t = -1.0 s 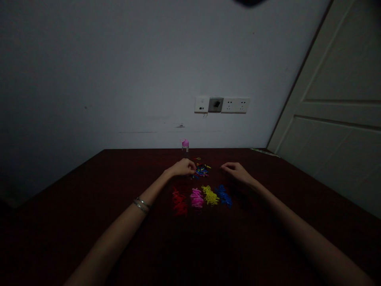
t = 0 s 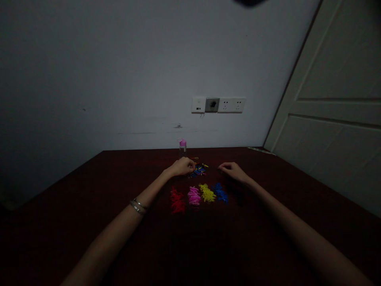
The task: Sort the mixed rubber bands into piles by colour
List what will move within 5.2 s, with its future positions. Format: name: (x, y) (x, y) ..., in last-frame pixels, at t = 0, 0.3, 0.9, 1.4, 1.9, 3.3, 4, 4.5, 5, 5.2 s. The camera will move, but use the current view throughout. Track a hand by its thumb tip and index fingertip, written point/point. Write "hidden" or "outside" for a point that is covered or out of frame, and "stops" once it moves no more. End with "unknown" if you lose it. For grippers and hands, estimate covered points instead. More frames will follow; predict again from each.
red rubber band: (195, 169) (188, 176) (179, 184) hidden hidden hidden hidden hidden hidden hidden
pink rubber band: hidden hidden hidden hidden hidden hidden (186, 172) (192, 183) hidden hidden
left hand: (193, 170)/(195, 171) (184, 177)/(186, 179) (175, 182)/(178, 184) (175, 162)/(175, 167) (175, 163)/(175, 167) (187, 174)/(187, 173) (184, 174)/(184, 175) (188, 183)/(190, 184) (191, 176)/(190, 180) (191, 175)/(190, 179)
right hand: (221, 168)/(219, 170) (219, 169)/(217, 171) (219, 171)/(216, 172) (220, 170)/(217, 171) (215, 172)/(212, 171) (201, 182)/(195, 180) (216, 169)/(212, 169) (209, 173)/(205, 170) (205, 173)/(205, 172) (207, 172)/(206, 171)

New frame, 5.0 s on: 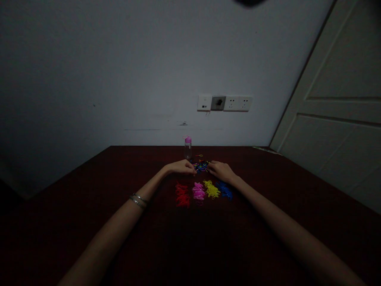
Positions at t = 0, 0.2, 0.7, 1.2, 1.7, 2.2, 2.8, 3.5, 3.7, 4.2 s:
pink rubber band: hidden hidden hidden (194, 173) (192, 173) (195, 181) stops
blue rubber band: hidden hidden hidden hidden hidden hidden (209, 171) (216, 168) (221, 176) hidden
left hand: (195, 173)/(194, 176) (195, 171)/(194, 175) (192, 168)/(192, 172) (193, 173)/(190, 173) (190, 173)/(189, 174) (194, 180)/(194, 181) (190, 167)/(189, 170) (190, 165)/(187, 170) (189, 166)/(187, 171) (186, 164)/(185, 165)
right hand: (209, 170)/(209, 170) (210, 169)/(210, 169) (210, 167)/(209, 168) (213, 174)/(209, 174) (223, 169)/(220, 170) (216, 171)/(214, 171) (210, 170)/(212, 170) (222, 168)/(220, 170) (226, 174)/(223, 175) unknown

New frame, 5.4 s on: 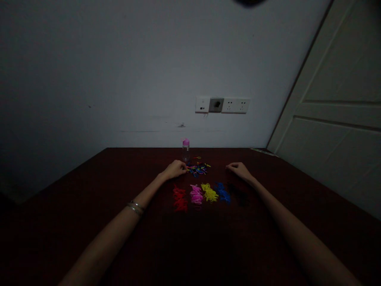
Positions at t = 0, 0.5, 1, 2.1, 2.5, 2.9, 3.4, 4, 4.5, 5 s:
yellow rubber band: (188, 170) (203, 183) (202, 184) (203, 186) (204, 187) hidden hidden hidden hidden hidden
yellow rubber band: (208, 165) (208, 165) (208, 165) (208, 165) (208, 165) (208, 165) (208, 165) (208, 165) (208, 164) (196, 183)
left hand: (186, 171)/(187, 172) (201, 180)/(204, 181) (179, 165)/(182, 164) (177, 165)/(180, 164) stops
right hand: (228, 166)/(227, 170) (228, 167)/(226, 170) (228, 167)/(226, 170) (208, 183)/(201, 187) (205, 183)/(202, 188) (213, 169)/(209, 170) (213, 168)/(209, 164) (212, 166)/(209, 162) (212, 165)/(209, 162) (199, 182)/(195, 178)

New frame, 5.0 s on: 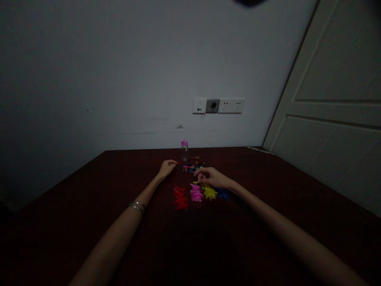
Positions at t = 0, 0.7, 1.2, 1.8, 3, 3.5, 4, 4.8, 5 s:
yellow rubber band: (196, 182) (196, 188) (197, 185) (204, 181) hidden hidden hidden hidden hidden
yellow rubber band: hidden hidden hidden hidden hidden (183, 166) (183, 167) (205, 178) (209, 181)
left hand: (175, 165)/(178, 165) (176, 165)/(178, 165) (176, 166)/(178, 165) (176, 166)/(178, 165) (182, 170)/(182, 170) (182, 165)/(182, 166) (181, 167)/(181, 167) (203, 175)/(205, 177) (205, 179)/(208, 181)
right hand: (199, 181)/(195, 177) (197, 189)/(195, 186) (200, 185)/(195, 181) (207, 180)/(200, 172) (230, 169)/(227, 166) stops

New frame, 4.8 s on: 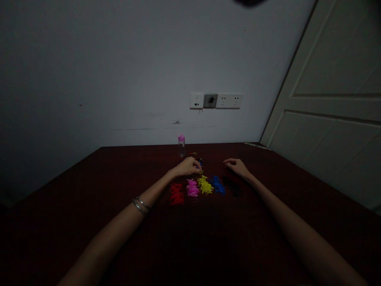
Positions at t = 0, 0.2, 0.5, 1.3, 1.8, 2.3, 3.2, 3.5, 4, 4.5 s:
black rubber band: hidden hidden hidden hidden (202, 166) (204, 166) (215, 163) (228, 174) hidden hidden
blue rubber band: hidden hidden hidden hidden hidden hidden hidden (193, 164) (195, 165) (205, 167)
left hand: (200, 171)/(202, 172) (202, 175)/(204, 177) (201, 177)/(204, 178) (175, 155)/(175, 161) (175, 157)/(175, 162) (175, 158)/(175, 162) (194, 162)/(194, 161) (193, 163)/(194, 164) (194, 165)/(195, 165) (203, 166)/(203, 167)
right hand: (227, 165)/(224, 163) (228, 165)/(224, 163) (227, 165)/(224, 164) (211, 166)/(207, 164) (204, 168)/(202, 167) (207, 166)/(205, 167) (217, 163)/(217, 164) (230, 173)/(228, 174) (229, 163)/(228, 165) (227, 159)/(226, 161)

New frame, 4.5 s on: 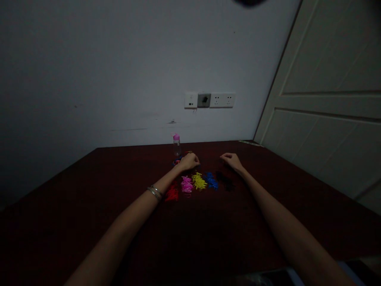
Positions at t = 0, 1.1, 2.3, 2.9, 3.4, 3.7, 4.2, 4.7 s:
blue rubber band: (200, 165) (212, 176) hidden hidden hidden hidden hidden hidden
yellow rubber band: hidden hidden hidden hidden (196, 162) (197, 162) (200, 153) (192, 158)
left hand: (198, 164)/(199, 165) (212, 173)/(212, 174) (166, 153)/(168, 158) (166, 153)/(168, 158) (166, 153)/(168, 158) (166, 153)/(168, 158) (169, 154)/(170, 158) (194, 163)/(195, 159)
right hand: (221, 157)/(221, 159) (222, 158)/(221, 160) (218, 158)/(217, 160) (196, 167)/(194, 164) (199, 165)/(197, 164) (200, 162)/(197, 161) (203, 154)/(203, 150) (195, 159)/(194, 154)

